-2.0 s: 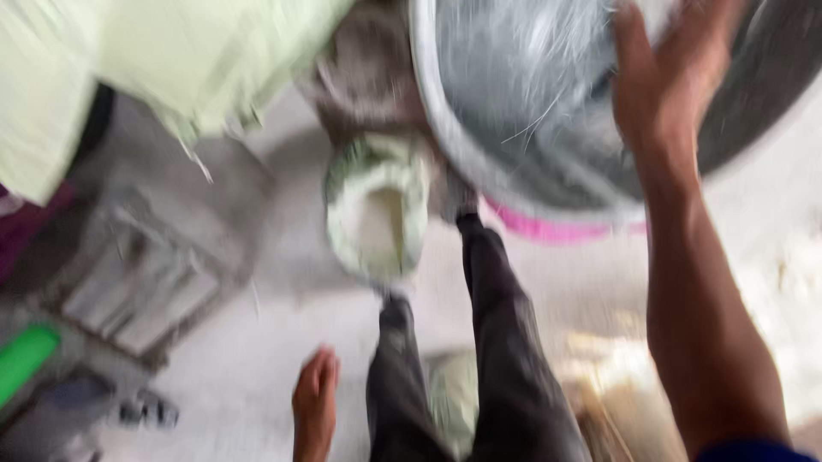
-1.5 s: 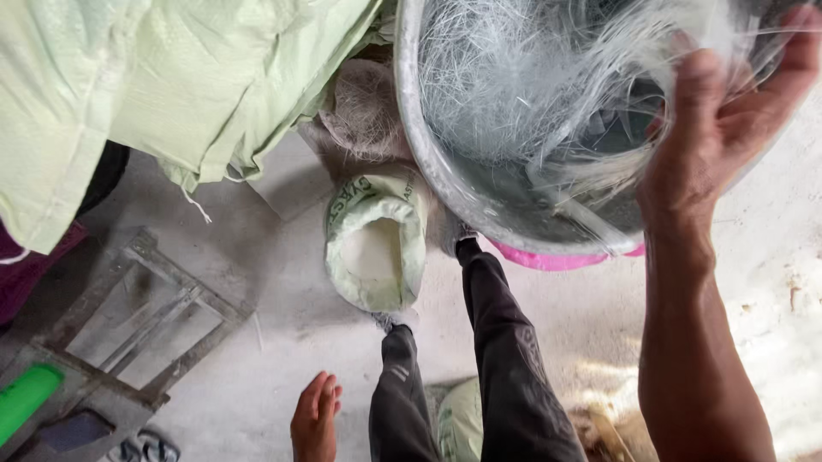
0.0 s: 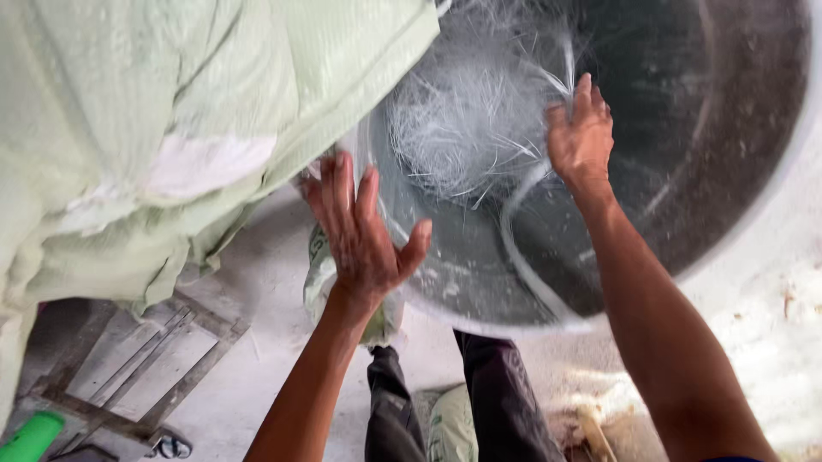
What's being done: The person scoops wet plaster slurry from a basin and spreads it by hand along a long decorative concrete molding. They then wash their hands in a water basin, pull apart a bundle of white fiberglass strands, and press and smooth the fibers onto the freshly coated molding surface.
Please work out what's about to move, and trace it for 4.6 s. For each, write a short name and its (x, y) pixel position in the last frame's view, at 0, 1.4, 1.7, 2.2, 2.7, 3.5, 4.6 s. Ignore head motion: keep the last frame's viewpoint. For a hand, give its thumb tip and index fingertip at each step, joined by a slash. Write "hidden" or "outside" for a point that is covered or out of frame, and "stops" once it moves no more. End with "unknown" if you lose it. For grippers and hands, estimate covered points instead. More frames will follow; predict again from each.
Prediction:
bundle of white fiberglass strands: (495, 115) (552, 115) (590, 145) (554, 143) (431, 130) outside outside
left hand: (424, 220)/(368, 169) (573, 228)/(583, 130) (602, 258)/(674, 111) (653, 192)/outside (514, 144)/(502, 74) outside outside
right hand: (502, 92)/(554, 47) (497, 149)/(507, 107) (528, 183)/(512, 153) (583, 88)/(604, 46) (491, 201)/(508, 141) (454, 194)/(513, 171) outside

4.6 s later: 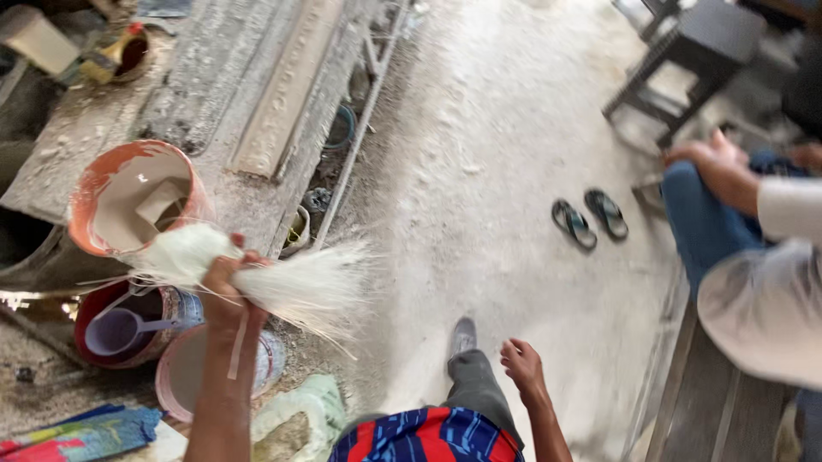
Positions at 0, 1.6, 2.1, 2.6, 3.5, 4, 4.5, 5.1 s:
bundle of white fiberglass strands: (244, 272) outside (25, 67) (22, 83) (91, 54) (155, 26) outside outside
left hand: (237, 263)/(237, 243) outside outside/(5, 50) outside outside outside outside outside
right hand: (506, 323)/(506, 323) (135, 39)/(105, 75) (132, 72)/(136, 105) (233, 136)/(237, 133) (233, 74)/(248, 89) (244, 54)/(237, 65) (259, 57)/(258, 53) (267, 40)/(264, 48)

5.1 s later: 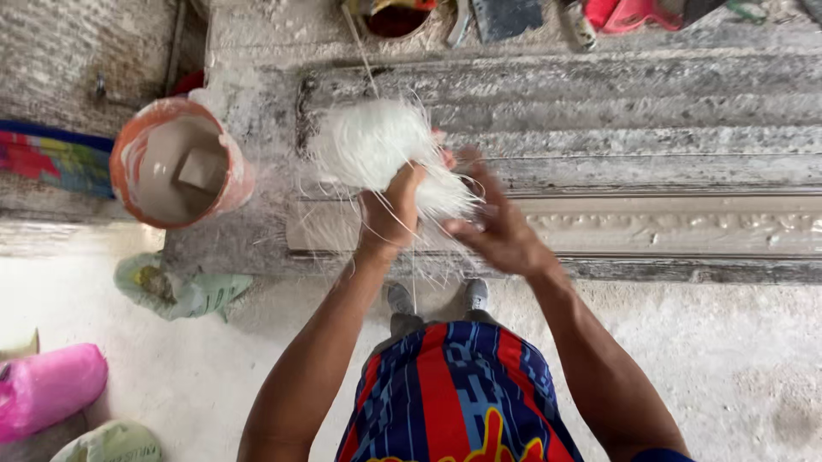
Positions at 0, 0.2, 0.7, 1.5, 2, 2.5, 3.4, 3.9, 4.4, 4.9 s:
bundle of white fiberglass strands: (389, 157) (252, 83) (383, 97) (385, 58) (414, 88) (476, 92) (596, 118) (563, 76) (562, 68) (621, 61)
left hand: (424, 162)/(428, 144) (282, 71)/(327, 47) (417, 105)/(433, 106) (430, 58)/(432, 22) (438, 73)/(445, 52) (514, 86)/(522, 74) (633, 99)/(577, 61) (604, 83)/(583, 70) (602, 73)/(586, 73) (703, 56)/(689, 29)
right hand: (466, 212)/(464, 202) (468, 213)/(477, 223) (506, 211)/(509, 217) (550, 233)/(556, 231) (579, 233)/(585, 245) (586, 218)/(589, 223) (612, 192)/(604, 183) (638, 218)/(646, 217) (657, 233)/(667, 238) (707, 208)/(701, 219)

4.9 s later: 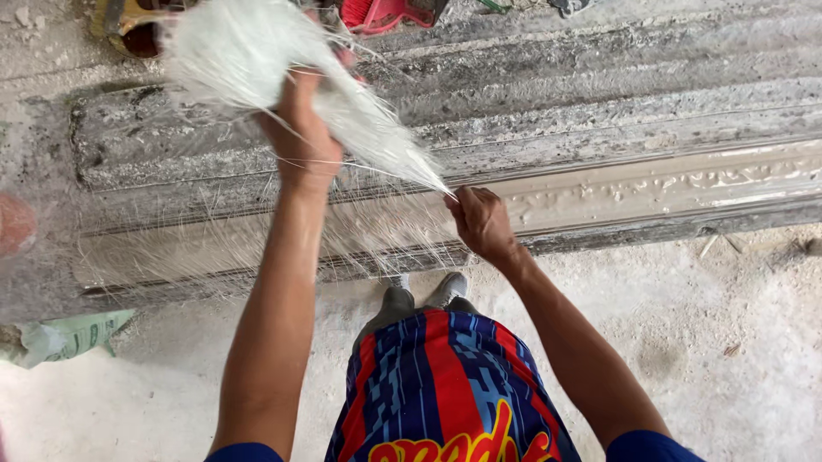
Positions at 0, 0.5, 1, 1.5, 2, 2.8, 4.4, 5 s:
bundle of white fiberglass strands: (293, 77) (381, 127) (437, 125) (461, 101) (391, 70) (538, 106) (615, 75) (662, 12)
left hand: (317, 76)/(313, 48) (399, 127)/(393, 114) (448, 126)/(435, 105) (484, 78)/(441, 62) (446, 68)/(418, 59) (572, 100)/(555, 71) (647, 15)/outside outside
right hand: (454, 197)/(461, 205) (485, 195)/(492, 197) (526, 193)/(529, 160) (553, 192)/(558, 171) (577, 193)/(585, 188) (613, 188)/(596, 189) (703, 190)/(726, 180) (709, 178)/(712, 186)

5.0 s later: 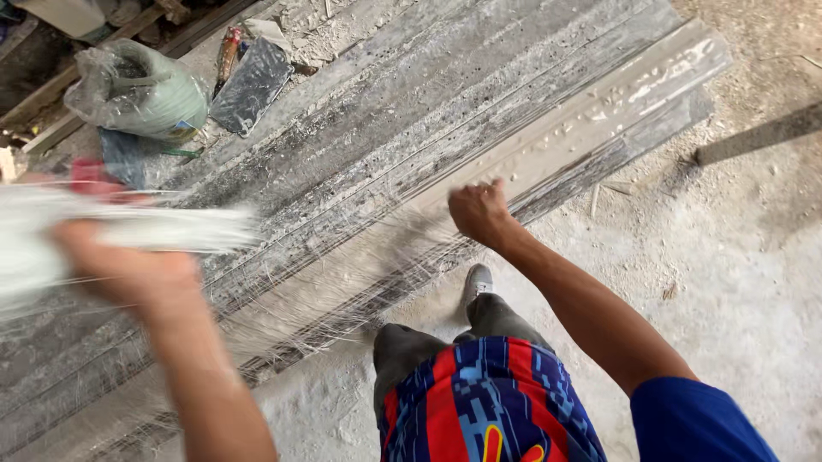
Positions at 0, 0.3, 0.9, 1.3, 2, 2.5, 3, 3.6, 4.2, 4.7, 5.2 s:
bundle of white fiberglass strands: (71, 234) (218, 195) (227, 168) (309, 165) (309, 108) (422, 113) (416, 103) (480, 51) (481, 36) (500, 16) outside
left hand: (64, 212)/(67, 185) (240, 177)/(231, 158) (249, 153)/(241, 138) (325, 155)/(300, 136) (334, 94)/(329, 80) (446, 93)/(419, 78) (441, 86)/(405, 75) (509, 23)/(450, 18) (524, 6)/(482, 7) (523, 2)/outside outside
right hand: (420, 208)/(436, 209) (384, 214)/(389, 222) (423, 179)/(437, 188) (426, 165)/(425, 147) (462, 152)/(466, 165) (534, 109)/(529, 93) (553, 99)/(548, 73) (583, 76)/(569, 52) (591, 65)/(576, 81) (622, 34)/(601, 32) (642, 8)/outside

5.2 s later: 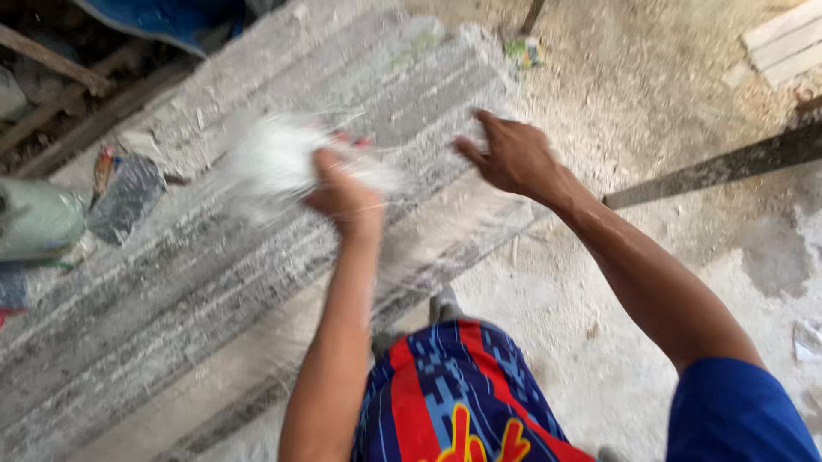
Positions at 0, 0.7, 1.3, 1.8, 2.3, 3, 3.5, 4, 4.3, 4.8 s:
bundle of white fiberglass strands: (302, 164) (351, 138) (350, 105) (361, 111) (217, 175) (138, 327) outside outside outside outside
left hand: (320, 146)/(287, 136) (386, 129)/(370, 111) (381, 102)/(358, 86) (384, 108)/(356, 95) (252, 154)/(243, 143) (129, 324)/(117, 297) (301, 446)/(296, 445) outside outside outside
right hand: (456, 145)/(471, 129) (460, 154)/(458, 158) (471, 142)/(470, 143) (478, 134)/(479, 112) (528, 140)/(536, 125) (415, 246)/(425, 242) (401, 294)/(394, 284) outside outside outside

